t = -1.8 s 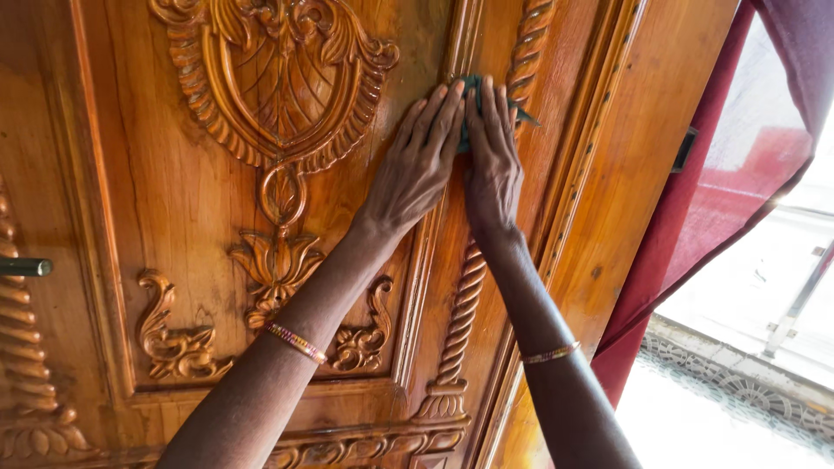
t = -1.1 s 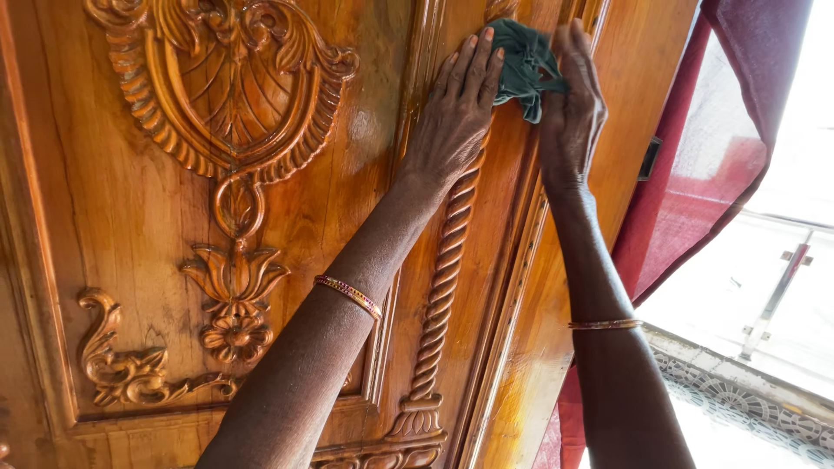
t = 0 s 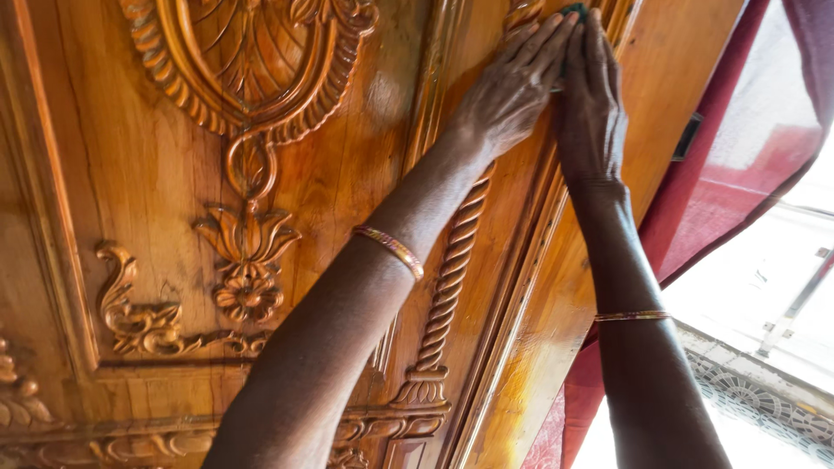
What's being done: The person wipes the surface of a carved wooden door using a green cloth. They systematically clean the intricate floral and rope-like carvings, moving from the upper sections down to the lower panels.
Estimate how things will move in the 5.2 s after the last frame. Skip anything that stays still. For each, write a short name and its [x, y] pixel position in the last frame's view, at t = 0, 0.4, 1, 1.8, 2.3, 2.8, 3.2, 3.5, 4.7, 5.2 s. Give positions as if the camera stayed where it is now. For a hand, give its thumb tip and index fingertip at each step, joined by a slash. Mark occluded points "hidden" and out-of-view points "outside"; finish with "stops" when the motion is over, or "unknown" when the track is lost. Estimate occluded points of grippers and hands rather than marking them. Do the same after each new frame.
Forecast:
green cloth: [569, 39] [574, 94] [529, 205] [503, 268] [560, 185] [593, 189] [640, 122] [659, 170] [596, 249] [558, 321]
left hand: [546, 73]/[574, 25] [552, 135]/[573, 94] [508, 238]/[531, 207] [471, 294]/[490, 272] [528, 220]/[554, 187] [569, 227]/[582, 199] [622, 175]/[626, 136] [631, 218]/[638, 181] [571, 287]/[586, 252] [523, 355]/[537, 329]
right hand: [584, 82]/[578, 21] [567, 141]/[583, 98] [513, 243]/[532, 212] [492, 307]/[507, 277] [551, 217]/[569, 184] [572, 223]/[595, 193] [622, 158]/[645, 127] [635, 201]/[665, 173] [568, 278]/[600, 251] [526, 350]/[559, 326]

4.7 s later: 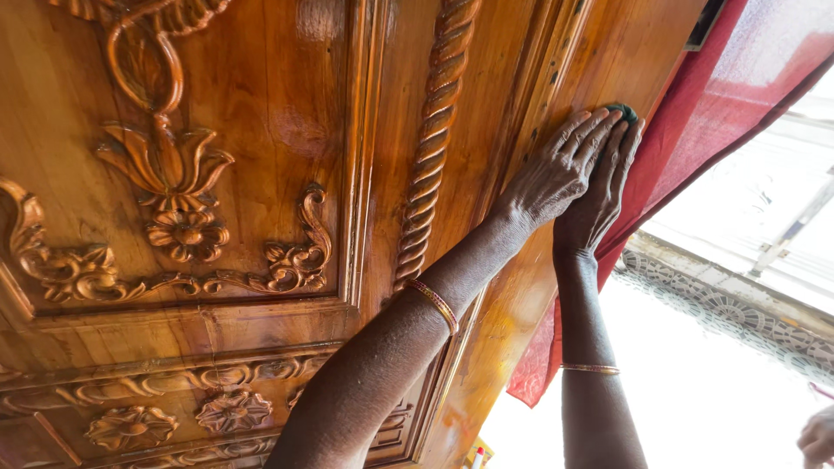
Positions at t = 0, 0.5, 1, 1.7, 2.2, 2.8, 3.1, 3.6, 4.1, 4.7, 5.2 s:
green cloth: [620, 120] [562, 207] [563, 177] [572, 237] [506, 254] [500, 216] [491, 254] [454, 208] [466, 71] outside outside
left hand: [582, 168]/[606, 125] [521, 244]/[538, 217] [522, 216]/[539, 190] [543, 269]/[566, 242] [483, 285]/[499, 254] [464, 244]/[491, 217] [460, 280]/[488, 255] [423, 239]/[440, 217] [423, 112]/[445, 69] outside outside
right hand: [582, 155]/[627, 119] [525, 237]/[563, 211] [532, 208]/[565, 179] [527, 261]/[573, 242] [470, 278]/[505, 255] [469, 247]/[505, 219] [462, 284]/[494, 257] [442, 254]/[457, 215] [447, 106]/[468, 54] outside outside

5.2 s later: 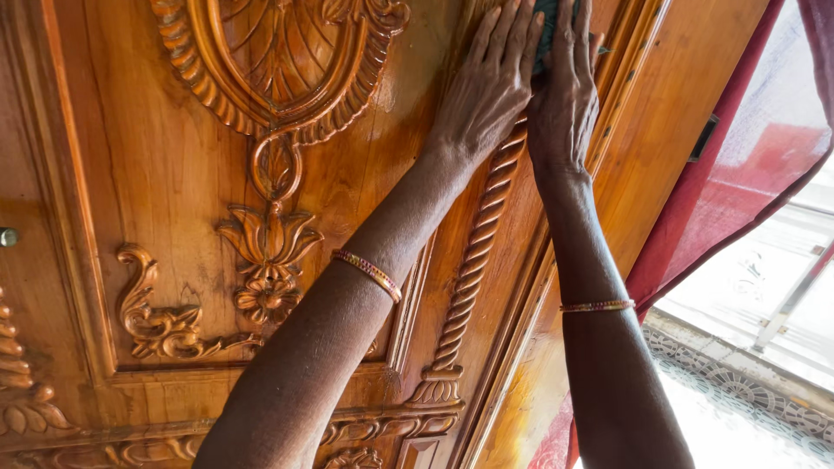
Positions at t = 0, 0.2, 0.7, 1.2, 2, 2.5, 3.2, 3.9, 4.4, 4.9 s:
green cloth: [546, 35] [558, 87] [517, 212] [460, 220] [477, 284] [445, 292] [450, 366] [387, 418] [313, 235] [322, 186]
left hand: [503, 63]/[536, 12] [520, 114]/[545, 74] [485, 239]/[502, 207] [424, 234]/[442, 210] [443, 307]/[463, 279] [417, 307]/[433, 280] [421, 386]/[443, 359] [360, 434]/[371, 407] [278, 274]/[284, 234] [271, 214]/[299, 184]
right hand: [538, 60]/[565, 10] [544, 110]/[570, 68] [504, 238]/[526, 206] [470, 237]/[458, 204] [462, 311]/[473, 283] [446, 313]/[439, 287] [453, 391]/[449, 365] [403, 446]/[387, 413] [317, 278]/[297, 226] [327, 237]/[308, 181]

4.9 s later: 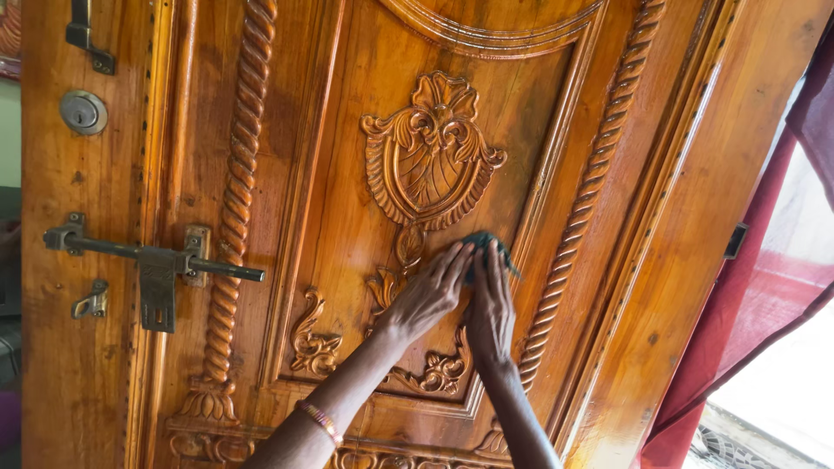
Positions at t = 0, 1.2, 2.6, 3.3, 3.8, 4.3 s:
green cloth: [483, 254] [464, 63] [365, 46] [484, 54] [540, 76] [558, 130]
left hand: [441, 275]/[465, 253] [425, 83]/[436, 61] [314, 84]/[333, 48] [453, 86]/[470, 51] [511, 86]/[531, 49] [518, 145]/[543, 121]
right hand: [485, 292]/[481, 249] [468, 101]/[468, 57] [373, 81]/[350, 49] [481, 81]/[480, 63] [544, 82]/[543, 51] [560, 156]/[563, 126]

